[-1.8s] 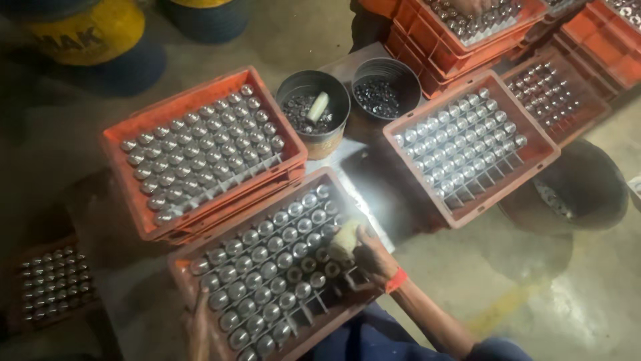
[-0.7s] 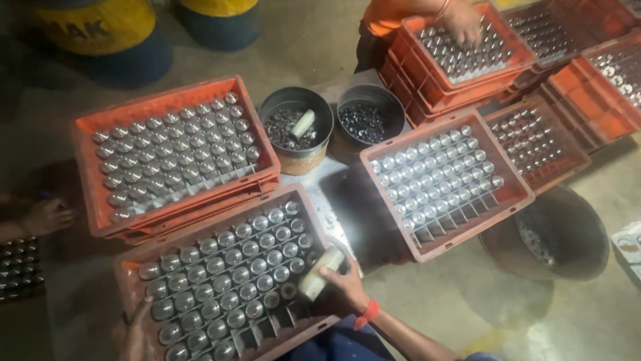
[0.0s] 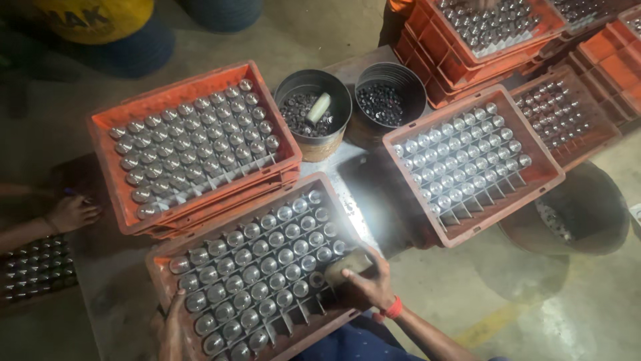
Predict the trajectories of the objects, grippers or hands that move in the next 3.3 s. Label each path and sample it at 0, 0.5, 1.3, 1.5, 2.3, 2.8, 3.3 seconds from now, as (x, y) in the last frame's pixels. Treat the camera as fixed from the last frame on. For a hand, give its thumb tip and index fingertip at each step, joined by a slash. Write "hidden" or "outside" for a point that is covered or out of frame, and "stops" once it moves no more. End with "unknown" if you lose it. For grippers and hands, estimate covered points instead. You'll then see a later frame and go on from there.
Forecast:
cream plastic tapping rod: (348, 267) (355, 261) (379, 242) (366, 236) (325, 190) (303, 194) (327, 197)
left hand: (183, 287)/(176, 287) (182, 292)/(174, 284) (184, 295)/(182, 296) (189, 293)/(182, 293) (187, 292)/(188, 290) (190, 288)/(189, 286) (192, 286)/(194, 286)
right hand: (345, 273)/(356, 243) (359, 260)/(373, 232) (378, 255)/(380, 235) (362, 252)/(353, 235) (324, 194)/(317, 170) (299, 204)/(298, 174) (323, 209)/(326, 184)

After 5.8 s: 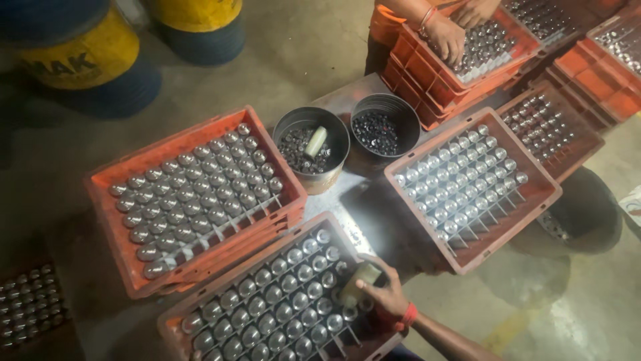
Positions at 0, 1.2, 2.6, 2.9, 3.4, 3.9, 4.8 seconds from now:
cream plastic tapping rod: (359, 285) (367, 271) (358, 291) (354, 295) (379, 291) (364, 281) (333, 310)
right hand: (357, 283)/(359, 258) (366, 269)/(371, 240) (349, 298)/(353, 268) (352, 303)/(356, 271) (376, 300)/(378, 273) (360, 304)/(353, 283) (329, 324)/(320, 301)

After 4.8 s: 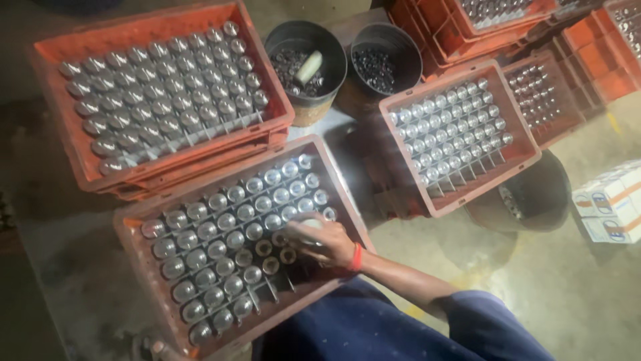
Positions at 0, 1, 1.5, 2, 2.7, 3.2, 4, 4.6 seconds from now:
cream plastic tapping rod: (306, 233) (307, 190) (295, 189) (285, 177) (251, 177) (288, 184) (285, 239) (284, 261)
left hand: (147, 318)/(133, 322) (166, 341)/(150, 340) (165, 345)/(148, 344) (162, 341)/(151, 340) (177, 335)/(162, 331) stops
right hand: (299, 246)/(293, 221) (301, 209)/(299, 183) (299, 208)/(289, 181) (289, 186)/(284, 156) (249, 189)/(239, 168) (285, 209)/(274, 187) (283, 239)/(280, 223) (298, 260)/(297, 237)

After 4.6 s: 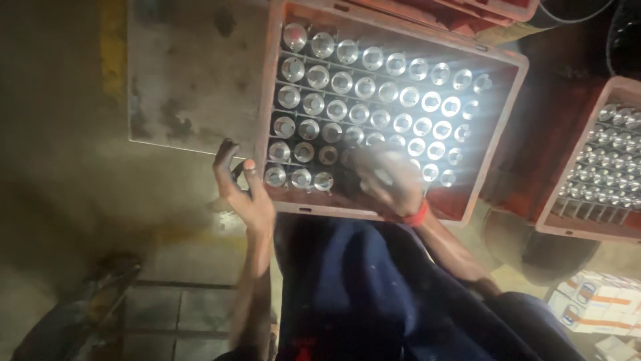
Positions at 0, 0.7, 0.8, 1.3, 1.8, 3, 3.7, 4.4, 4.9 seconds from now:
cream plastic tapping rod: (373, 166) (356, 165) (360, 158) (332, 186) (366, 141) (379, 42) (369, 97) (362, 38) (360, 88)
left hand: (249, 159)/(235, 146) (254, 162)/(239, 149) (255, 163)/(239, 149) (257, 163)/(243, 148) (257, 162)/(242, 147) (249, 151)/(235, 140) (267, 160)/(257, 147) (258, 160)/(250, 146) (257, 160)/(254, 145)
right hand: (385, 174)/(406, 155) (360, 179)/(364, 158) (355, 177)/(354, 155) (332, 196)/(337, 191) (364, 158)/(377, 131) (362, 58)/(391, 14) (359, 104)/(372, 75) (324, 48)/(331, 5) (326, 128)/(335, 103)

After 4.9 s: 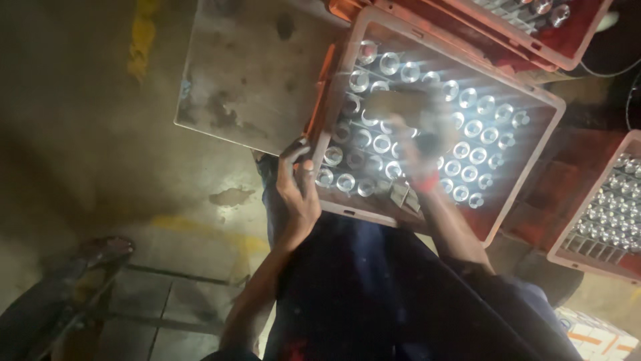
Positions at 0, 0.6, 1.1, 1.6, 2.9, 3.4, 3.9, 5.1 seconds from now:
cream plastic tapping rod: (403, 108) (368, 185) (372, 171) (401, 129) hidden hidden hidden hidden
shiny steel cylinder: (367, 52) (367, 52) (367, 52) (367, 52) (367, 52) (367, 52) (367, 52) (353, 51)
left hand: (307, 162)/(304, 147) (299, 166)/(306, 145) (290, 169)/(303, 145) (291, 160)/(295, 140) (307, 83)/(282, 72) (301, 84)/(275, 79) (298, 86)/(266, 80) (347, 60)/(351, 39)
right hand: (363, 140)/(377, 119) (340, 196)/(345, 181) (348, 188)/(360, 168) (396, 131)/(423, 106) (616, 89)/outside (625, 86)/outside outside (372, 76)/(378, 58)

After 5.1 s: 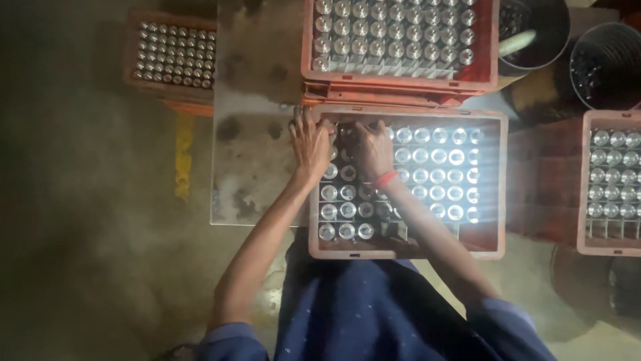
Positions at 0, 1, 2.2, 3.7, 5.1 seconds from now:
shiny steel cylinder: hidden hidden (318, 163) hidden (330, 151)
left hand: (330, 137)/(327, 122) (329, 152)/(333, 131) (320, 167)/(315, 153) (326, 179)/(317, 155) (334, 208)/(322, 186)
right hand: (350, 142)/(349, 129) (358, 151)/(356, 133) (348, 163)/(355, 148) (350, 199)/(343, 179) (362, 208)/(357, 194)

